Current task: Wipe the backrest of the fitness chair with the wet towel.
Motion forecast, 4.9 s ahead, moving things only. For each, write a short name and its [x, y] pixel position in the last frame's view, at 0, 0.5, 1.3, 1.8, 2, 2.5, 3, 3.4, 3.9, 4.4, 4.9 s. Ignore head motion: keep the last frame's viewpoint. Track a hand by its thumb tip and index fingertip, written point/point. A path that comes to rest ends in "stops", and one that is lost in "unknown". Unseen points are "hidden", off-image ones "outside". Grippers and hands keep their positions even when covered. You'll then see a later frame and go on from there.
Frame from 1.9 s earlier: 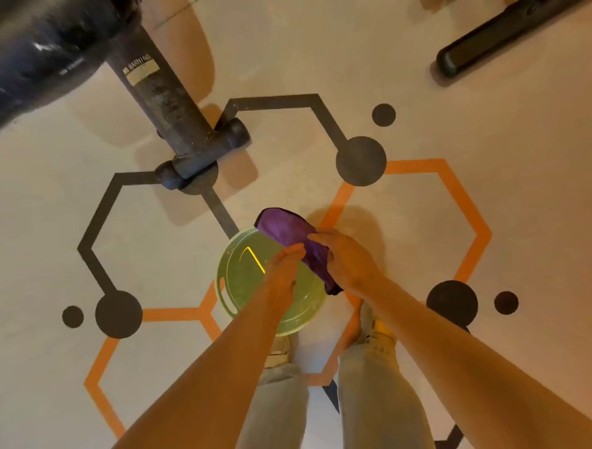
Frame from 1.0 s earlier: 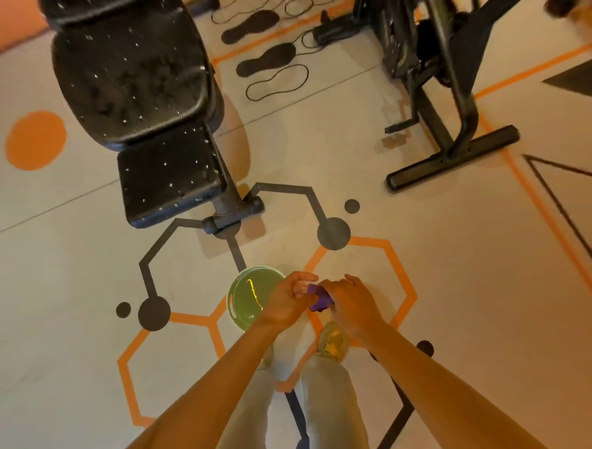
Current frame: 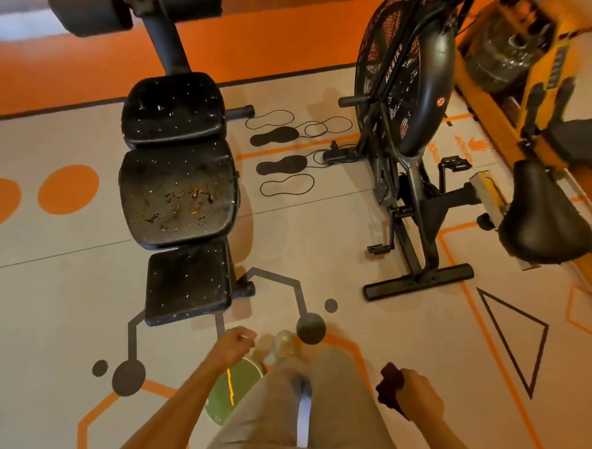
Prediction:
purple towel: [390, 387] [372, 229] [307, 135] [242, 96] [221, 87] [203, 84] [203, 82] [198, 79] [198, 85] stops
left hand: [253, 347]/[255, 342] [255, 282]/[261, 274] [214, 156]/[217, 153] [193, 114]/[198, 113] [189, 102]/[192, 100] [189, 93]/[182, 87] [178, 94]/[170, 90] [180, 98]/[171, 93] [180, 98]/[170, 93] [180, 98]/[171, 92] [166, 105]/[156, 100]
right hand: [400, 385]/[396, 392] [373, 220]/[374, 227] [311, 130]/[311, 133] [243, 92]/[243, 92] [220, 79]/[219, 80] [203, 76]/[200, 75] [200, 87]/[198, 78] [196, 84]/[194, 76] [191, 89]/[190, 82] [188, 92]/[190, 77] [192, 93]/[191, 85]

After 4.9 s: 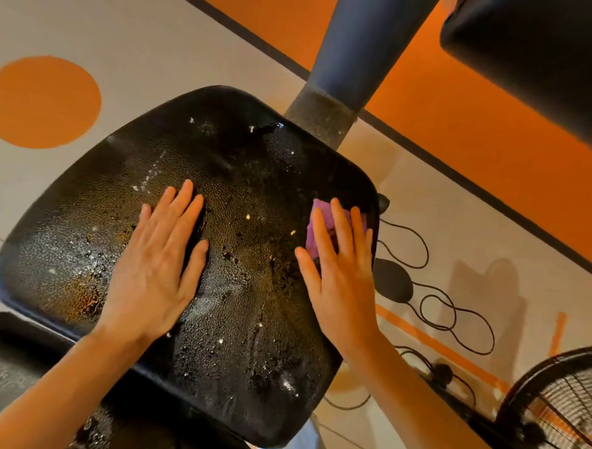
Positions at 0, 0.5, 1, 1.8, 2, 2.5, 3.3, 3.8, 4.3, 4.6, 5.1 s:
purple towel: [333, 230] [314, 223] [331, 152] [281, 153] [260, 162] [280, 131] [286, 209] [257, 134] [298, 132] [364, 177] [323, 145]
left hand: [206, 240]/[199, 194] [205, 242]/[196, 195] [206, 242]/[197, 196] [207, 241]/[198, 194] [184, 231]/[178, 182] [170, 214]/[156, 170] stops
right hand: [301, 247]/[318, 211] [301, 228]/[305, 193] [319, 139]/[333, 123] [258, 164]/[274, 134] [248, 172]/[253, 144] [266, 135]/[281, 110] [273, 218]/[279, 186] [244, 146]/[252, 118] [279, 137]/[293, 112] [353, 175]/[356, 165] [315, 139]/[316, 137]

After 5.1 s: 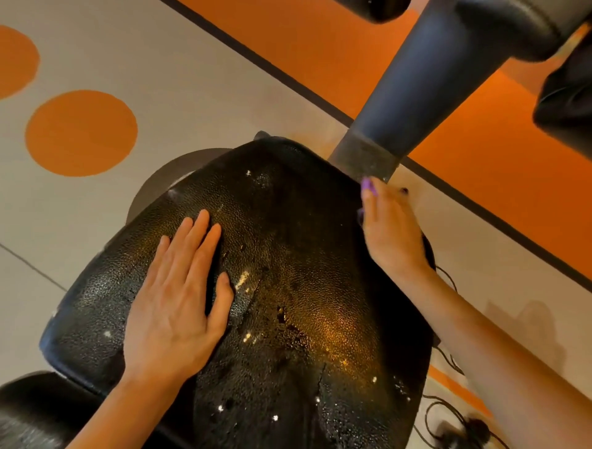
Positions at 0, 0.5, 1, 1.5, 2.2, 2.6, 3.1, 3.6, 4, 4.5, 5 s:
purple towel: [377, 198] [267, 204] [245, 194] [269, 143] [258, 145] [249, 149] [215, 218] [253, 288] [235, 285] [224, 302] [181, 243]
left hand: [227, 274]/[217, 225] [216, 276]/[217, 230] [153, 308]/[133, 259] [152, 306]/[135, 256] [149, 307]/[127, 258] [147, 306]/[122, 259] [148, 306]/[124, 261] [144, 317]/[113, 266] [113, 381]/[62, 325] [108, 382]/[57, 328] [76, 434]/[14, 378]
right hand: [371, 193]/[368, 188] [255, 230]/[252, 187] [240, 209]/[233, 171] [249, 147]/[257, 124] [242, 148]/[242, 141] [226, 156]/[234, 141] [211, 244]/[202, 204] [253, 319]/[231, 275] [228, 313]/[214, 267] [215, 331]/[198, 286] [166, 261]/[157, 220]

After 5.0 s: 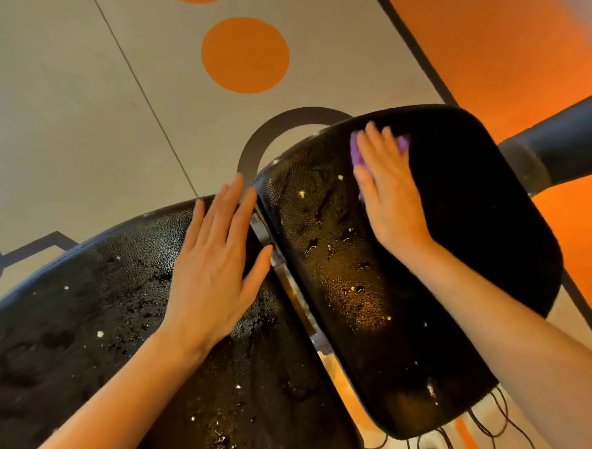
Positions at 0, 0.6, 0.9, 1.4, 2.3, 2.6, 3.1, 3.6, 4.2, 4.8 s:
purple towel: [376, 155] [284, 177] [326, 151] [273, 170] [322, 258] [314, 220] [350, 261] [378, 298] [406, 302] [413, 204]
left hand: [271, 245]/[251, 188] [252, 256]/[224, 204] [251, 255]/[223, 204] [251, 255]/[224, 203] [250, 257]/[225, 206] [305, 309]/[294, 251] [313, 329]/[309, 277] [320, 330]/[309, 278] [349, 353]/[314, 281] [355, 356]/[321, 287]
right hand: [361, 163]/[364, 130] [276, 205]/[266, 169] [303, 159]/[307, 126] [265, 200]/[255, 169] [317, 287]/[304, 250] [303, 246]/[299, 209] [345, 290]/[338, 253] [368, 327]/[362, 287] [396, 322]/[389, 285] [405, 218]/[402, 189]

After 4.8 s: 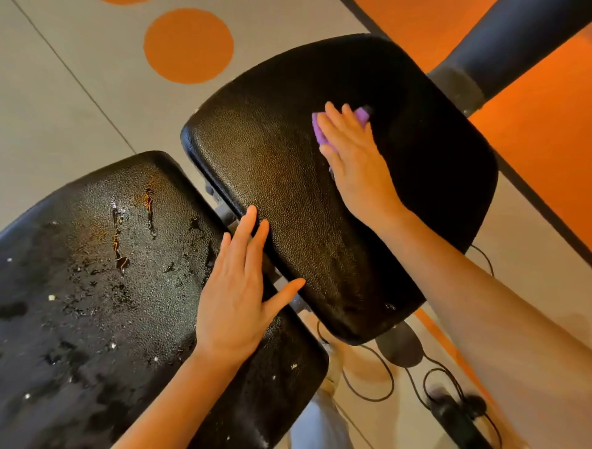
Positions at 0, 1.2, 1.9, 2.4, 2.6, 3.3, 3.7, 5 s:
purple towel: [337, 128] [349, 218] [445, 239] [440, 217] [380, 253] [407, 268] [404, 283] [412, 310]
left hand: [302, 276]/[263, 221] [301, 279]/[264, 221] [331, 291]/[319, 238] [330, 292]/[321, 240] [331, 292]/[322, 241] [331, 294]/[328, 243] [361, 305]/[373, 260] [361, 316]/[389, 284]
right hand: [331, 142]/[326, 118] [334, 239]/[337, 204] [425, 246]/[435, 216] [415, 226]/[431, 196] [364, 275]/[365, 239] [379, 285]/[396, 250] [380, 298]/[398, 261] [408, 311]/[432, 289]

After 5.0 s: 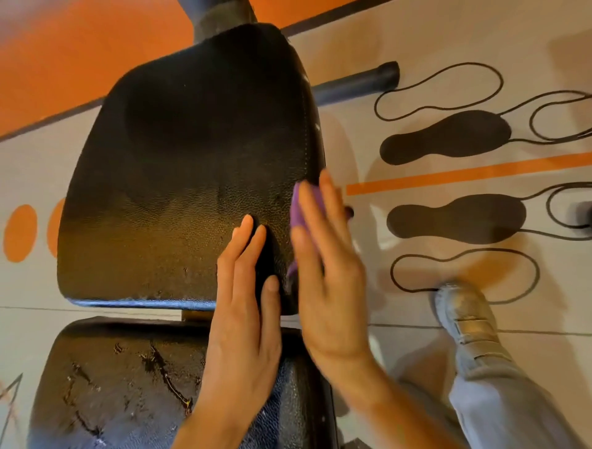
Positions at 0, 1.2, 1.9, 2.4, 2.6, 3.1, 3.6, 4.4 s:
purple towel: [306, 218] [313, 125] [311, 84] [298, 51] [301, 42] [277, 26] [252, 24] [291, 157]
left hand: [271, 277]/[264, 224] [283, 127]/[278, 92] [285, 121]/[282, 80] [267, 57]/[257, 27] [265, 55]/[258, 31] [268, 61]/[258, 31] [267, 57]/[255, 31] [219, 192]/[200, 159]
right hand: [296, 225]/[301, 181] [310, 133]/[307, 97] [303, 98]/[303, 70] [300, 40]/[287, 25] [299, 45]/[291, 25] [278, 29]/[270, 12] [259, 12]/[247, 24] [282, 170]/[277, 124]

